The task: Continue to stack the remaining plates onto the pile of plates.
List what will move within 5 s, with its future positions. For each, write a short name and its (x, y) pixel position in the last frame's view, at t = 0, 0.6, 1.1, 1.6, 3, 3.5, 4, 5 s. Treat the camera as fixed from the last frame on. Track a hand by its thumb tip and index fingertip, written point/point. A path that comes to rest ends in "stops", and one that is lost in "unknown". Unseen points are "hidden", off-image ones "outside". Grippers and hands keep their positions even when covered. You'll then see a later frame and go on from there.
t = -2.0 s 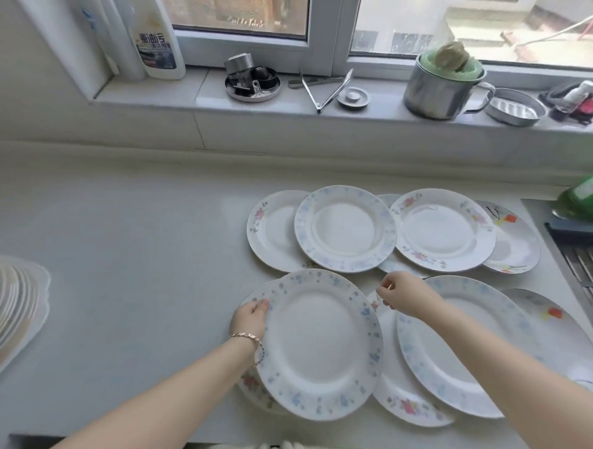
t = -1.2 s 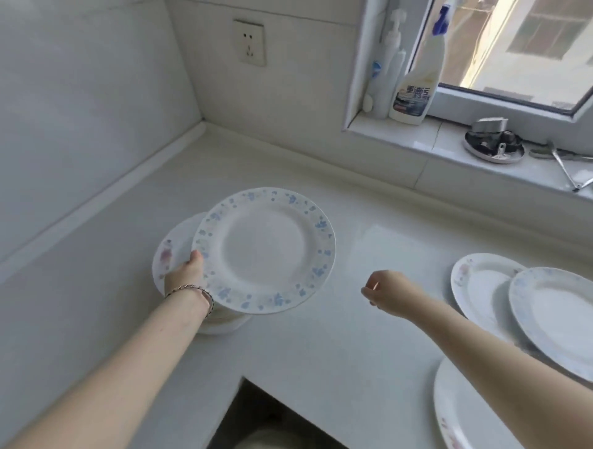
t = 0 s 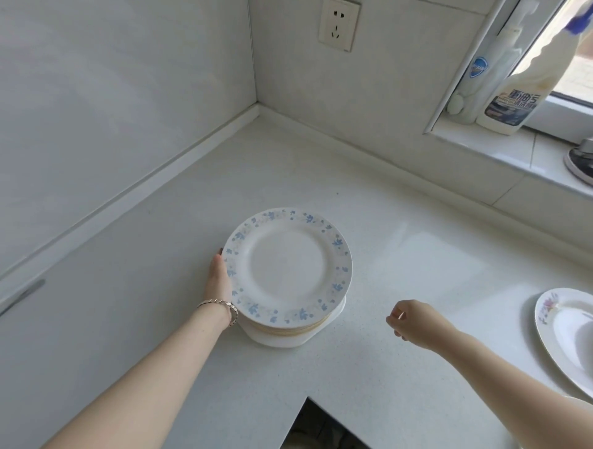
blue-patterned white plate: (287, 267) (269, 253) (269, 253) (269, 253) hidden hidden hidden hidden
pink-flowered white plate: outside outside outside outside (286, 265) (285, 266) (284, 264) (253, 243)
left hand: (218, 253)/(230, 249) (412, 300)/(415, 295) (532, 426)/(522, 424) (518, 386)/(524, 394) (225, 269)/(228, 275) (236, 249)/(225, 264) (227, 257)/(222, 247) (522, 361)/(508, 362)
right hand: (389, 317)/(392, 325) (460, 345)/(463, 354) outside outside (401, 300)/(400, 310) (403, 311)/(403, 318) (387, 324)/(388, 333) outside

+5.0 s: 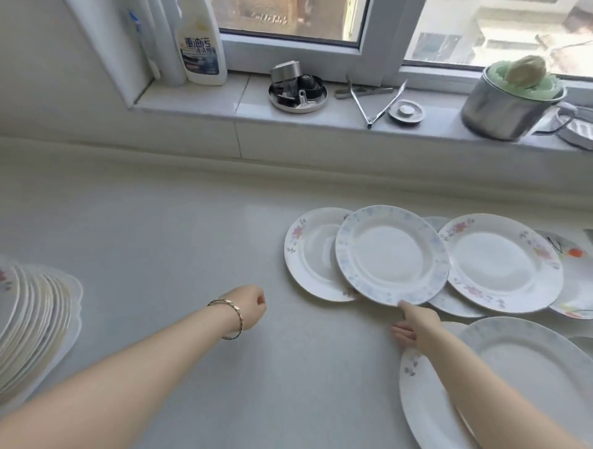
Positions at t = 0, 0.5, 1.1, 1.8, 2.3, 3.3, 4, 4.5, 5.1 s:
blue-patterned white plate: (392, 255) (385, 258) (113, 262) outside outside outside stops
pink-flowered white plate: (322, 255) (322, 255) (322, 255) (322, 255) (322, 255) (322, 255) (335, 248) (173, 242) (12, 299)
left hand: (259, 300)/(259, 305) (216, 309)/(221, 316) outside outside outside (138, 339)/(136, 354) (192, 315)/(196, 324) (39, 390)/(32, 406) outside
right hand: (398, 305)/(397, 315) (396, 288)/(399, 282) (151, 284)/(149, 281) outside outside/(9, 352) (311, 299)/(312, 306) (355, 272)/(361, 263) (199, 267)/(194, 254) outside

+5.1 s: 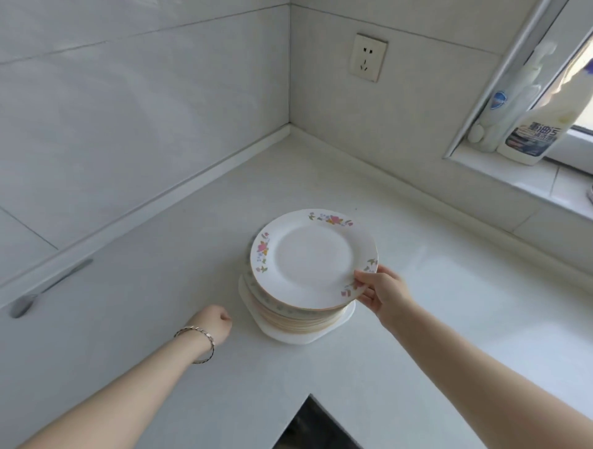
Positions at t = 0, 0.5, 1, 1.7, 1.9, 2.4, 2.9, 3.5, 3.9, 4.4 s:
pink-flowered white plate: (314, 258) (312, 266) (308, 263) (251, 238) stops
blue-patterned white plate: outside outside outside outside outside outside outside outside (395, 264) (295, 250)
left hand: (220, 322)/(224, 331) (222, 306)/(226, 315) (239, 318)/(241, 328) (480, 389)/(477, 401) outside outside outside (520, 351)/(549, 367) (311, 255)/(320, 271) (242, 262)/(245, 263)
right hand: (352, 277)/(355, 267) (346, 277)/(365, 274) (339, 278)/(333, 306) outside outside outside outside outside (489, 330)/(481, 334) (416, 305)/(410, 310)

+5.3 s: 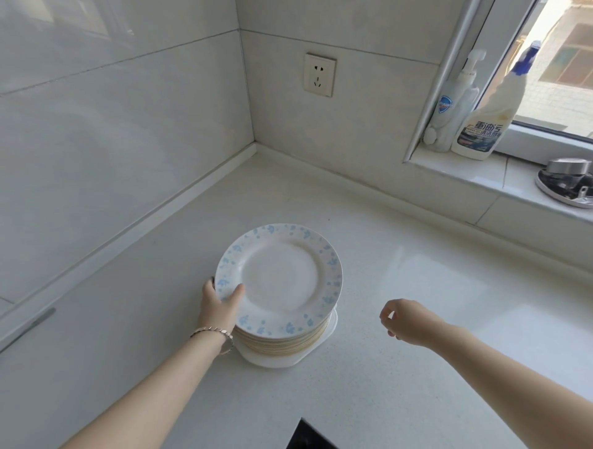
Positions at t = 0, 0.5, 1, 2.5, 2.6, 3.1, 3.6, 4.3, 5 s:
blue-patterned white plate: (278, 280) (266, 275) (266, 275) (266, 275) (266, 275) (266, 275) (266, 275) hidden hidden
pink-flowered white plate: outside outside outside outside (559, 382) (334, 292) (294, 277) (275, 277) (272, 276)
left hand: (241, 286)/(222, 282) (238, 276)/(207, 274) (502, 352)/(497, 354) (422, 381)/(439, 395) (373, 372)/(389, 386) (224, 351)/(230, 360) (206, 338)/(212, 345) (236, 348)/(241, 358) (467, 370)/(475, 383)
right hand: (384, 315)/(380, 320) (401, 333)/(397, 338) (577, 410)/(569, 415) outside outside (378, 271)/(386, 288) (339, 263)/(345, 260) (329, 261)/(323, 267) outside

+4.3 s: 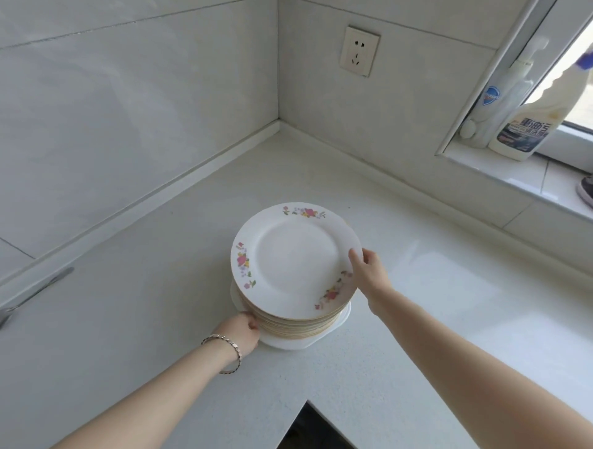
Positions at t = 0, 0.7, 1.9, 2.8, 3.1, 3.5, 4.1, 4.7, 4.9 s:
pink-flowered white plate: outside outside outside (459, 268) (345, 247) (298, 252) (294, 255) (270, 255) (270, 255)
left hand: (250, 326)/(255, 336) (483, 375)/(490, 388) outside (398, 274)/(412, 280) (293, 260)/(302, 263) (252, 268)/(260, 273) (264, 270)/(237, 258) (439, 305)/(440, 285) (522, 347)/(510, 345)
right hand: (352, 250)/(345, 256) outside outside (559, 365)/(545, 365) (453, 308)/(446, 311) (423, 298)/(418, 303) (411, 313)/(406, 319) (505, 351)/(495, 354) outside

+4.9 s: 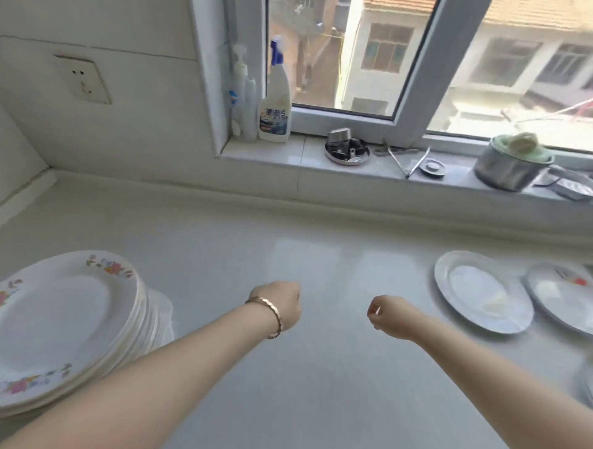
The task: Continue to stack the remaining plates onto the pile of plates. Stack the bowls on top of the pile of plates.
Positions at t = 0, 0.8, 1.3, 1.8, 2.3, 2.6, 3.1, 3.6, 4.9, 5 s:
blue-patterned white plate: (483, 292) (498, 290) (474, 282) (340, 254) (92, 266) (32, 297) (46, 316) (56, 321) hidden hidden
left hand: (293, 294)/(293, 295) (481, 308)/(476, 307) (453, 301)/(453, 297) (306, 277)/(309, 273) (58, 317)/(51, 312) outside outside outside (472, 342)/(480, 352) (495, 345)/(506, 356)
right hand: (375, 312)/(369, 317) (561, 354)/(555, 356) (533, 342)/(526, 345) (385, 316)/(379, 321) (237, 297)/(232, 304) (209, 293)/(206, 301) (196, 295)/(192, 303) (201, 306)/(198, 313) outside/(583, 417) outside

